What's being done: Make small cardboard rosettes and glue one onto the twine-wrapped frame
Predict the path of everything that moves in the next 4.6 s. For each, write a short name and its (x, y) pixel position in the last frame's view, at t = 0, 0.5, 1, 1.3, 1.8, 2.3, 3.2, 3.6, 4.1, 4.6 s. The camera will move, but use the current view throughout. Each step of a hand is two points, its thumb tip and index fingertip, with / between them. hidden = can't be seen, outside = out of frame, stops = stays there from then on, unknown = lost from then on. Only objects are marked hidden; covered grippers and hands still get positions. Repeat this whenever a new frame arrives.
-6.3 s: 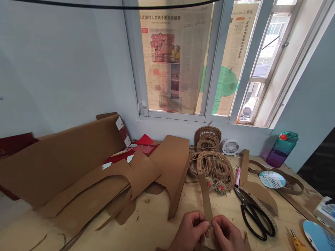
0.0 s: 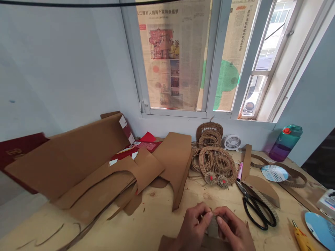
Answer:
left hand: (212, 214)/(210, 225) (214, 216)/(212, 227) (215, 219)/(214, 227) (214, 225)/(214, 224) (215, 218)/(214, 225) (214, 221)/(214, 229) (215, 219)/(214, 227) (212, 216)/(213, 223) (216, 220)/(214, 224) (213, 222)/(214, 224)
right hand: (217, 218)/(214, 223) (216, 218)/(215, 225) (217, 217)/(216, 226) (219, 216)/(219, 228) (217, 215)/(216, 223) (215, 217)/(217, 229) (217, 216)/(217, 224) (216, 217)/(214, 223) (216, 216)/(217, 224) (218, 216)/(217, 224)

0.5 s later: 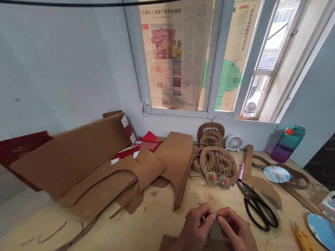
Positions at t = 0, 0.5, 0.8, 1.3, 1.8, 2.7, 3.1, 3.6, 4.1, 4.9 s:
left hand: (215, 216)/(213, 227) (217, 219)/(215, 227) (216, 225)/(215, 225) (217, 218)/(216, 226) (215, 221)/(215, 229) (216, 219)/(216, 227) (214, 216)/(214, 224) (218, 220)/(216, 224) (214, 222)/(215, 224) (216, 232)/(220, 225)
right hand: (218, 218)/(216, 225) (219, 217)/(217, 226) (220, 216)/(220, 228) (218, 215)/(218, 223) (217, 218)/(218, 229) (218, 217)/(218, 225) (217, 217)/(215, 223) (218, 216)/(218, 224) (220, 216)/(219, 224) (222, 220)/(225, 233)

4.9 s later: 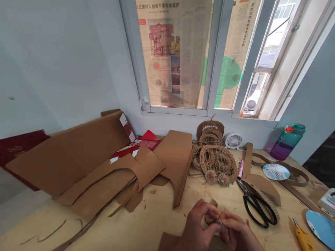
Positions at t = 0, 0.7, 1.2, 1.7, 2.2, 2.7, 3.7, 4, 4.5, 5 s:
narrow brown cardboard strip: (218, 222) (215, 218) (213, 216) stops
left hand: (215, 229)/(219, 223) (215, 223)/(218, 222) (213, 217)/(215, 219) (213, 213)/(214, 217) (211, 214)/(212, 218) (212, 215)/(215, 216) (210, 218)/(215, 221) (211, 218)/(215, 222) (212, 217)/(215, 219) (211, 218)/(213, 221)
right hand: (221, 218)/(224, 231) (218, 215)/(218, 224) (216, 216)/(214, 222) (217, 218)/(215, 222) (215, 218)/(214, 224) (216, 216)/(215, 221) (215, 218)/(215, 226) (215, 218)/(217, 227) (215, 219)/(215, 224) (215, 219)/(214, 225)

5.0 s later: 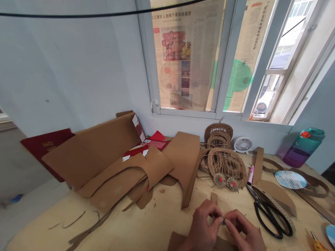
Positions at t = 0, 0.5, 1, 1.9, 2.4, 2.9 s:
narrow brown cardboard strip: (222, 220) (222, 221) (223, 218) (221, 219) (221, 219) (217, 186)
left hand: (220, 221)/(223, 225) (220, 222)/(223, 225) (221, 218)/(222, 220) (220, 219)/(222, 224) (218, 223)/(221, 223) (221, 188)/(220, 189)

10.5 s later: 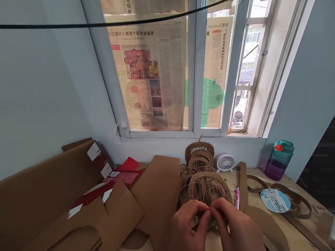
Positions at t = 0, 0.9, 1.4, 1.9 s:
left hand: (205, 211)/(210, 218) (203, 210)/(208, 217) (202, 213)/(207, 220) (202, 205)/(206, 210)
right hand: (214, 209)/(213, 218) (212, 208)/(209, 219) (210, 210)/(210, 223) (207, 212)/(207, 218)

